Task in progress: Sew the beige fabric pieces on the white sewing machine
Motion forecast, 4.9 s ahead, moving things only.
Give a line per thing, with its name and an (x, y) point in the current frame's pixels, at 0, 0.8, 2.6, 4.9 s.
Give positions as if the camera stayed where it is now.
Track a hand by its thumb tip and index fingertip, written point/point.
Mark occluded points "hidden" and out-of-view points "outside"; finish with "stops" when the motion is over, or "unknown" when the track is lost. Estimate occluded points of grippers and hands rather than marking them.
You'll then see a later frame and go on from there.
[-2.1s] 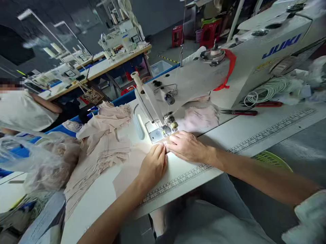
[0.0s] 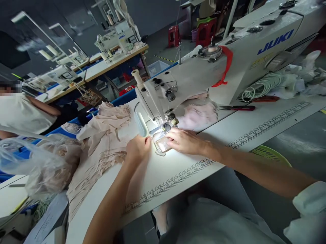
beige fabric piece: (141, 169) (125, 198) (133, 176) (129, 171)
left hand: (148, 139)/(148, 144) (129, 166)/(129, 169) (143, 147)/(144, 151) (165, 140)/(163, 143)
right hand: (169, 141)/(169, 143) (162, 145)/(162, 148) (180, 146)/(172, 148) (180, 142)/(172, 142)

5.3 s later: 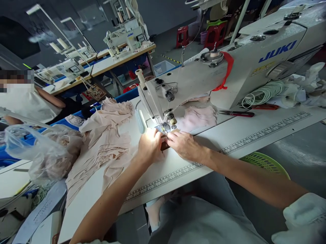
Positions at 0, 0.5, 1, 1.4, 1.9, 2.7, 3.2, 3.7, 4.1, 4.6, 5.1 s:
beige fabric piece: (121, 167) (124, 167) (124, 163) (124, 162) (126, 159) (145, 170) (175, 202) (161, 215) hidden hidden hidden
left hand: (161, 140)/(163, 140) (164, 148)/(168, 141) (164, 141)/(168, 136) (164, 140)/(167, 137) (163, 139)/(167, 134) (142, 154)/(138, 160) (145, 218)/(141, 228) (156, 216)/(157, 206) (193, 143)/(198, 138) (189, 118)/(188, 115) (172, 132)/(170, 138)
right hand: (174, 143)/(171, 144) (174, 138)/(170, 139) (181, 132)/(176, 133) (174, 129)/(173, 132) (172, 121)/(174, 127) (158, 196)/(152, 179) (189, 183)/(189, 189) (197, 193)/(189, 193) (202, 119)/(200, 119) (203, 115)/(199, 118) (202, 119)/(199, 121)

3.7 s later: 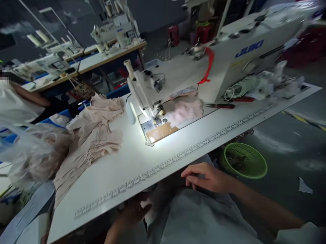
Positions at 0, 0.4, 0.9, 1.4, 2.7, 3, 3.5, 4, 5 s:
beige fabric piece: hidden hidden hidden hidden (123, 152) (111, 159) (113, 161) (113, 160) (124, 149)
left hand: (150, 205)/(152, 196) (183, 132)/(187, 128) (179, 111)/(178, 108) (163, 124)/(161, 130) (139, 135)/(138, 138) (151, 135)/(150, 138) (150, 135)/(149, 138) (150, 134)/(150, 136) (155, 132)/(159, 127)
right hand: (186, 177)/(180, 179) (191, 111)/(189, 112) (192, 107)/(189, 110) (191, 112)/(189, 114) (158, 142)/(156, 139) (158, 141)/(159, 138) (161, 136)/(164, 138) (159, 137)/(162, 139) (166, 124)/(166, 127)

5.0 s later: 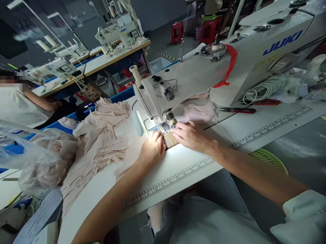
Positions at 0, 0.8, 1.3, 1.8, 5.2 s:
beige fabric piece: (130, 159) (130, 155) (130, 144) (145, 155) (121, 161)
left hand: (162, 140)/(166, 134) (162, 139)/(165, 134) (155, 135)/(154, 136) (138, 146)/(138, 153) unknown
right hand: (175, 132)/(174, 134) (170, 121)/(172, 126) (169, 129)/(171, 131) (160, 145)/(156, 142) (166, 145)/(167, 143)

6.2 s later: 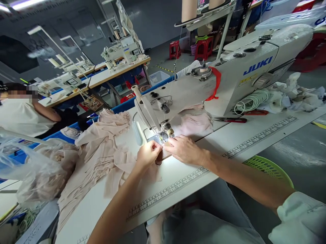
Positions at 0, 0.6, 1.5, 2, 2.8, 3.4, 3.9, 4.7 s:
beige fabric piece: (120, 172) (123, 175) (122, 171) (122, 170) (148, 162) outside (165, 223) hidden
right hand: (170, 149)/(168, 150) (171, 146)/(168, 147) (168, 134)/(170, 137) (168, 132)/(170, 136) (154, 186)/(151, 181) outside (188, 200)/(186, 201) (196, 126)/(195, 128)

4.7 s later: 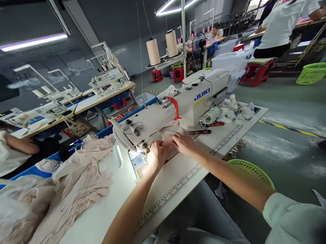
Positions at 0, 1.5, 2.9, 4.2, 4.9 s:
beige fabric piece: hidden (100, 187) (119, 201) (113, 192) (114, 190)
left hand: (163, 146)/(163, 144) (96, 178)/(101, 180) (142, 170)/(141, 174) (145, 170)/(149, 162) (145, 169)/(150, 161)
right hand: (173, 141)/(173, 143) (176, 142)/(175, 142) (150, 172)/(153, 172) (154, 157)/(155, 157) (149, 148)/(154, 152)

